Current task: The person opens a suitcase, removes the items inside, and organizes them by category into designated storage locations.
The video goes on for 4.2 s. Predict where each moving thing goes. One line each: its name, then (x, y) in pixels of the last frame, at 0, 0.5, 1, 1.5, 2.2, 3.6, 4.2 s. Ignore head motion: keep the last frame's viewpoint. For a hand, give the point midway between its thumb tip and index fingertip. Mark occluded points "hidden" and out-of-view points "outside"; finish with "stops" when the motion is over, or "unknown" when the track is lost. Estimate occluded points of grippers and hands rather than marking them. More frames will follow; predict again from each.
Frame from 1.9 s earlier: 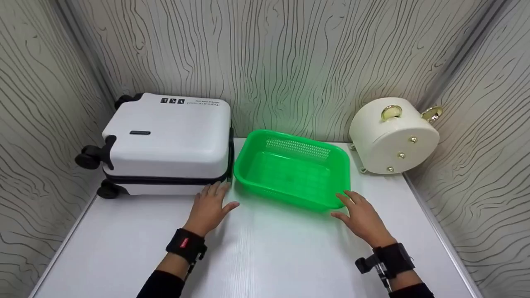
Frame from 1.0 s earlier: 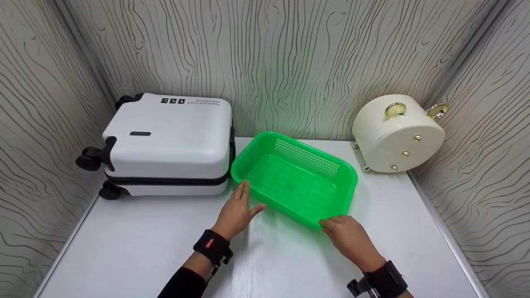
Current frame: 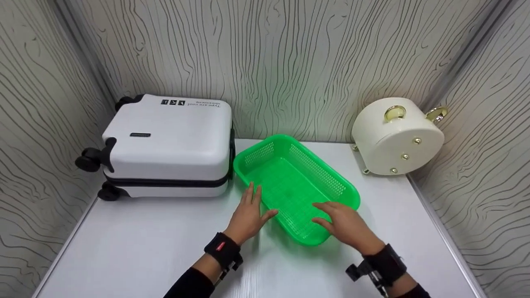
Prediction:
green plastic basket: (296, 190) (296, 190) (297, 187) (298, 183) (298, 179) (320, 160) (319, 160)
left hand: (275, 205) (288, 223) (295, 226) (290, 221) (280, 216) (296, 189) (271, 187)
right hand: (319, 220) (357, 199) (356, 204) (354, 209) (354, 214) (365, 198) (364, 196)

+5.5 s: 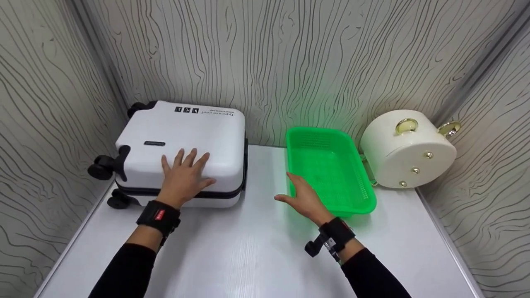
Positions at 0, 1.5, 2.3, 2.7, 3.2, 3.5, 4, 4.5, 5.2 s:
white hard-shell suitcase: (181, 154) (214, 169) (219, 172) (223, 172) (220, 172) (220, 171) (216, 170) (207, 174) (202, 177)
left hand: (219, 175) (179, 179) (176, 171) (193, 176) (238, 200) (241, 202) (233, 205) (210, 210) (201, 226)
right hand: (288, 191) (277, 194) (268, 215) (282, 206) (297, 172) (292, 160) (295, 160) (286, 171) (266, 218)

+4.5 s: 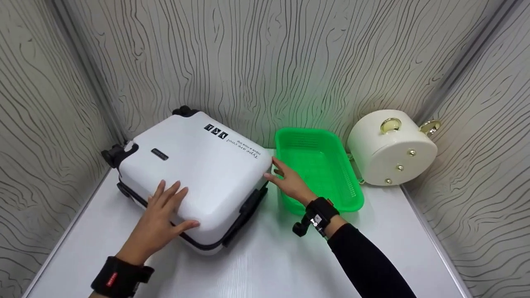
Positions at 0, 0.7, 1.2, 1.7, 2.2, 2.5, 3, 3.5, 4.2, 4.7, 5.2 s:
white hard-shell suitcase: (196, 177) (191, 179) (193, 180) (213, 180) (223, 179) (220, 177) (220, 177) (220, 176) (224, 172) (228, 166) (228, 167)
left hand: (200, 213) (191, 229) (193, 227) (190, 221) (178, 213) (171, 213) (173, 211) (177, 211) (178, 201) (185, 191) (227, 196)
right hand: (275, 172) (257, 219) (255, 222) (258, 237) (249, 248) (257, 242) (292, 207) (274, 199) (276, 207) (281, 202) (292, 214)

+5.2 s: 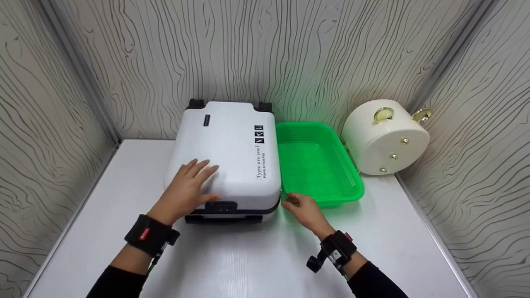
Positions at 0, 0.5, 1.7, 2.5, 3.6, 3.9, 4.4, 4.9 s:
left hand: (225, 190) (236, 191) (228, 201) (230, 199) (229, 193) (210, 197) (188, 221) (202, 227)
right hand: (290, 205) (286, 208) (288, 218) (276, 230) (210, 229) (234, 213) (276, 196) (278, 195)

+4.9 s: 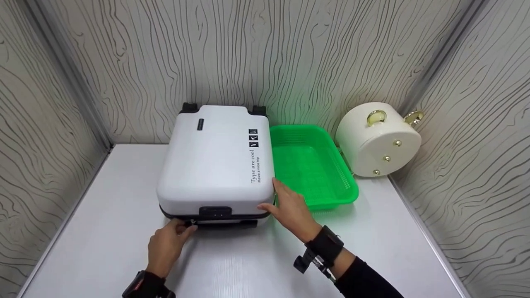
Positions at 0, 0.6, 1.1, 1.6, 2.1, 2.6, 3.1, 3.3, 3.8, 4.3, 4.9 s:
white hard-shell suitcase: (218, 165) (218, 164) (217, 164) (217, 164) (216, 164) (217, 164) (217, 165) (217, 165) (216, 166) (212, 172) (196, 176)
left hand: (197, 233) (197, 234) (172, 232) (158, 221) (160, 201) (162, 188) (173, 184) (179, 192) (178, 198) (176, 214) (191, 234)
right hand: (273, 199) (269, 194) (269, 194) (268, 194) (269, 195) (269, 195) (269, 194) (270, 195) (269, 195) (268, 194) (266, 176)

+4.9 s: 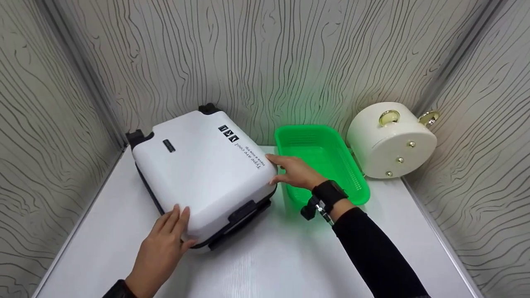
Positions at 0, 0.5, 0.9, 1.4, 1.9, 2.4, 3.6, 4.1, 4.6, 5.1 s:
white hard-shell suitcase: (205, 175) (204, 173) (204, 172) (206, 170) (215, 162) (217, 162) (220, 168) stops
left hand: (199, 232) (208, 226) (222, 224) (252, 211) (270, 190) (230, 177) (185, 189) (234, 218) (258, 229) (260, 226)
right hand: (274, 176) (279, 176) (276, 169) (277, 159) (278, 176) (279, 185) (286, 183) stops

